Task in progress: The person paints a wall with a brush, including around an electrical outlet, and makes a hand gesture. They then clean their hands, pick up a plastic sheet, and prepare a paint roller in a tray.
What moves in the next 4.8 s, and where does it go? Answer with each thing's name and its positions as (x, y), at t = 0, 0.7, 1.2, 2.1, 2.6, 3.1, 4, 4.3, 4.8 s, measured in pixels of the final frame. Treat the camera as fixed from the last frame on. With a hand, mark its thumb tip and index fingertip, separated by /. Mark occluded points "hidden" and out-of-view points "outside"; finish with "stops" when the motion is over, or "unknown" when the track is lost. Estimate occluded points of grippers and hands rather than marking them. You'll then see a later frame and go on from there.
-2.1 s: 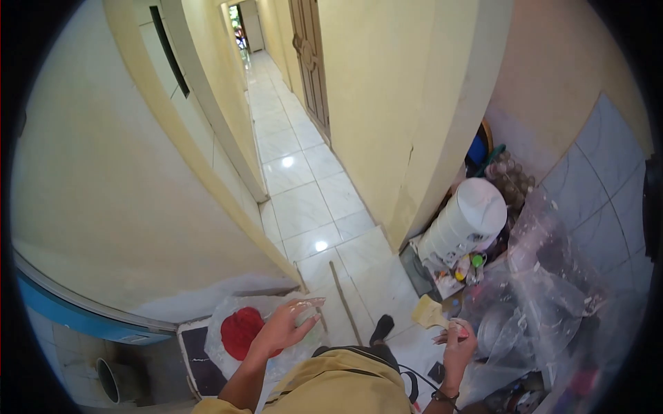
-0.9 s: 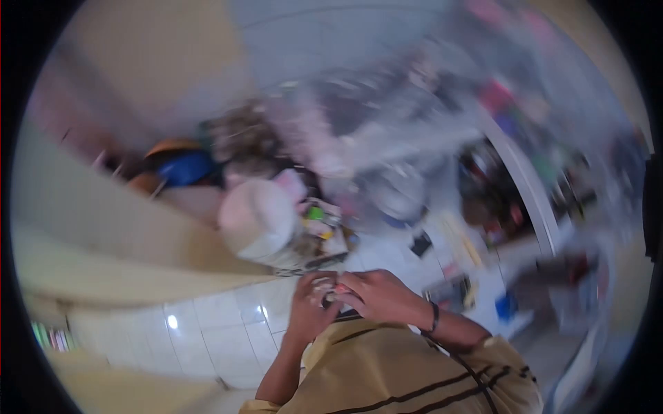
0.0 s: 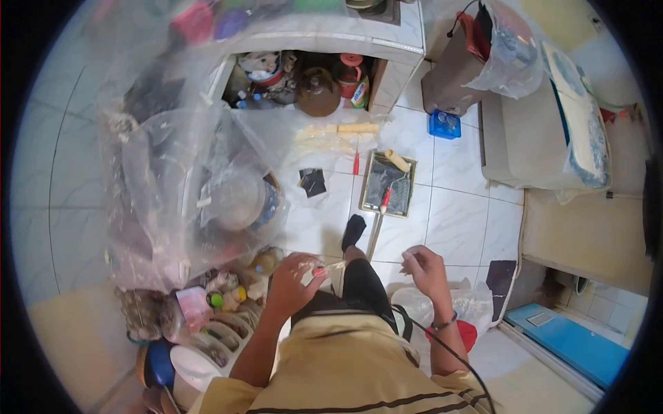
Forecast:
paint brush with red-tipped handle: (330, 269) (333, 174) (331, 180) (336, 182) (342, 185) (349, 187) (353, 188) stops
paint roller with short red handle: (357, 137) (357, 137) (355, 135) (358, 126) (355, 163) (376, 167) (385, 172) stops
left hand: (321, 275)/(318, 266) (333, 194)/(329, 189) (334, 197)/(331, 192) (339, 199)/(336, 194) (342, 204)/(341, 200) (347, 205)/(345, 202) stops
right hand: (406, 256)/(406, 258) (355, 169)/(359, 168) (354, 160)/(359, 162) (361, 152)/(362, 156) (365, 195)/(368, 198) (381, 198)/(380, 202) (386, 200)/(388, 204) (384, 202)/(384, 205) (388, 201)/(391, 205)

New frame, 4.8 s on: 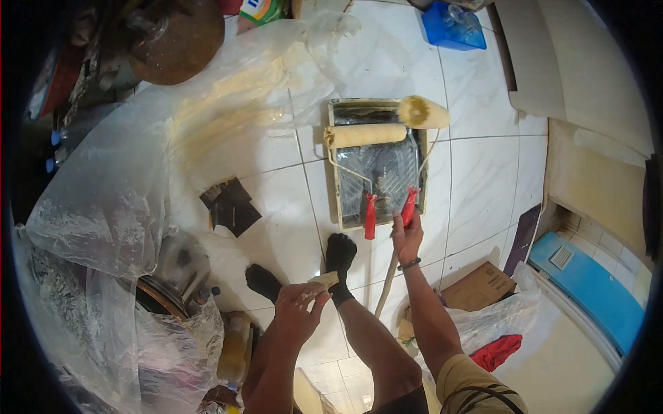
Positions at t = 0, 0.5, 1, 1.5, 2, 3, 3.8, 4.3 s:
paint brush with red-tipped handle: (323, 282) (326, 281) (327, 280) (326, 280) (330, 281) (364, 196) (365, 203) (365, 203)
paint roller on long wooden pole: (407, 212) (383, 207) (397, 199) (398, 208) (396, 200) (394, 206) stops
left hand: (327, 296)/(322, 290) (327, 296)/(323, 290) (329, 296)/(324, 289) (328, 296)/(323, 289) (332, 295)/(326, 289) (314, 336)/(310, 319) (295, 321)/(283, 302) (272, 319)/(262, 302)
right hand: (394, 212)/(399, 217) (363, 212)/(376, 213) (382, 200)/(392, 201) (384, 206)/(394, 212) (388, 202)/(397, 206) (369, 217)/(364, 213) (224, 208)/(221, 184) (229, 206)/(219, 180)

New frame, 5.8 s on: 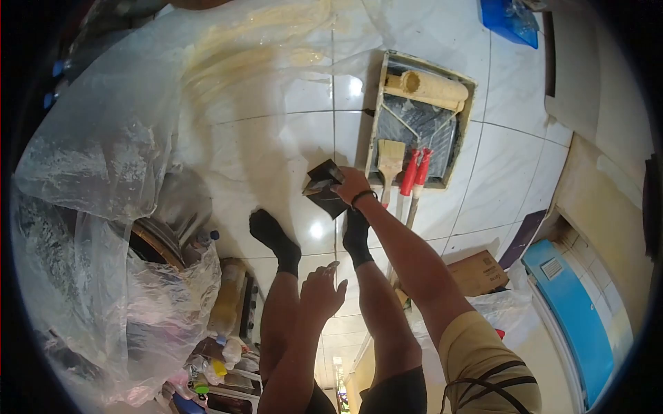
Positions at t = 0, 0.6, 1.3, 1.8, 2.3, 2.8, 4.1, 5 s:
red cloth: (500, 334) (500, 334) (500, 334) (500, 334) (500, 334) (500, 334) (475, 337) (523, 342)
left hand: (345, 283)/(335, 263) (320, 332)/(310, 313) unknown
right hand: (330, 188)/(337, 172) (395, 271)/(407, 269) unknown

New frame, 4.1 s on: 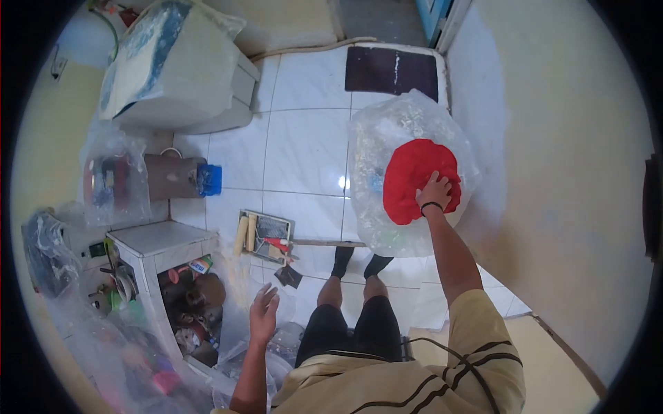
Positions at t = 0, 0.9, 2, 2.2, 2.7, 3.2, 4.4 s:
red cloth: (418, 180) (321, 186) stops
paint-flecked clear plastic sheet: (409, 174) (409, 174) (409, 174) (412, 179) (383, 160) (368, 170) (323, 136)
left hand: (278, 298)/(271, 284) (281, 318)/(277, 304) (309, 308)/(303, 294) (313, 305)/(306, 291) (295, 320)/(289, 303) (276, 334)/(269, 316) (234, 333)/(228, 316)
right hand: (420, 191)/(436, 173) (299, 186)/(307, 176) (474, 184)/(473, 189) (470, 186)/(470, 195) (392, 181)/(397, 180) (382, 150)/(388, 147) (269, 152)/(278, 146)

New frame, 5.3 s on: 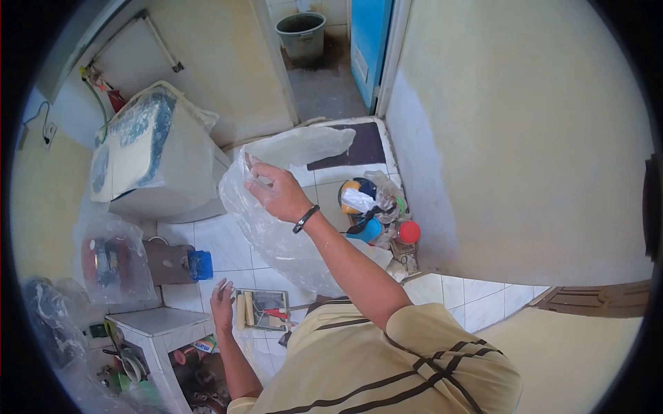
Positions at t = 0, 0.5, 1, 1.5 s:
paint-flecked clear plastic sheet: (282, 217) (294, 214) (356, 201) (375, 204)
left hand: (227, 286)/(224, 279) (245, 280)/(246, 276) (286, 234)/(297, 232) (320, 235)/(321, 237)
right hand: (249, 185)/(251, 179) (307, 178)/(305, 172) (422, 177)/(420, 172) (438, 199)/(443, 198)

